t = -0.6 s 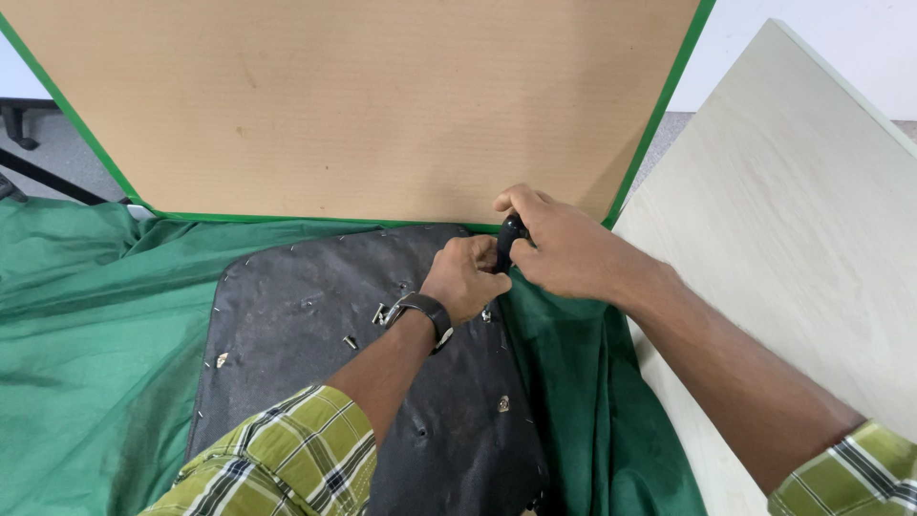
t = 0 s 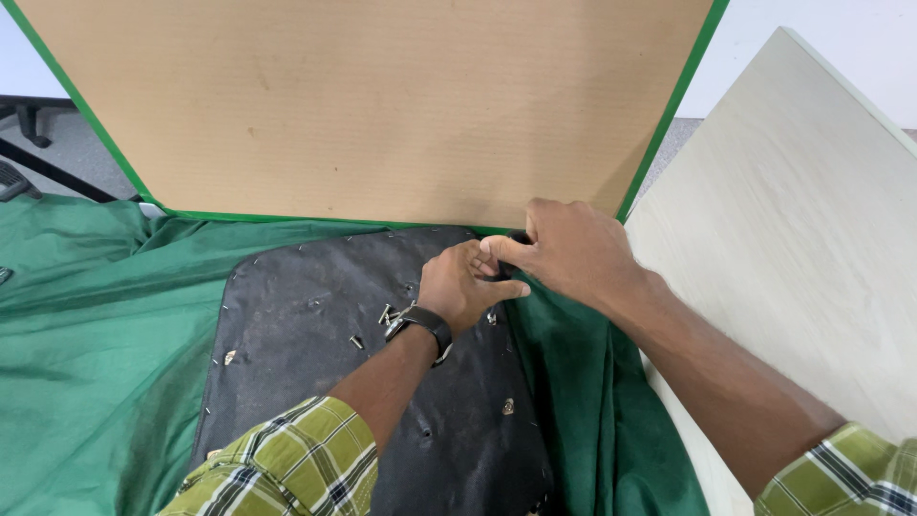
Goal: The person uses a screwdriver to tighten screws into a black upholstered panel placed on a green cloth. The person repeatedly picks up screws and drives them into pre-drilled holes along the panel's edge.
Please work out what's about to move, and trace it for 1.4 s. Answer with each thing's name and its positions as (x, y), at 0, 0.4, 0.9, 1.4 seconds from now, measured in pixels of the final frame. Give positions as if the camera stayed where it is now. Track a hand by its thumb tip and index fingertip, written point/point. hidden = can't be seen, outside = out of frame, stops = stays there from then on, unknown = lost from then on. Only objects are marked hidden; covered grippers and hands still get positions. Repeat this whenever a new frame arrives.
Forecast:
left hand: (523, 294)/(491, 275) (504, 284)/(491, 279) (516, 284)/(491, 255) (513, 280)/(496, 258)
right hand: (489, 248)/(555, 263) (498, 249)/(504, 214) (495, 250)/(514, 233) (493, 247)/(510, 205)

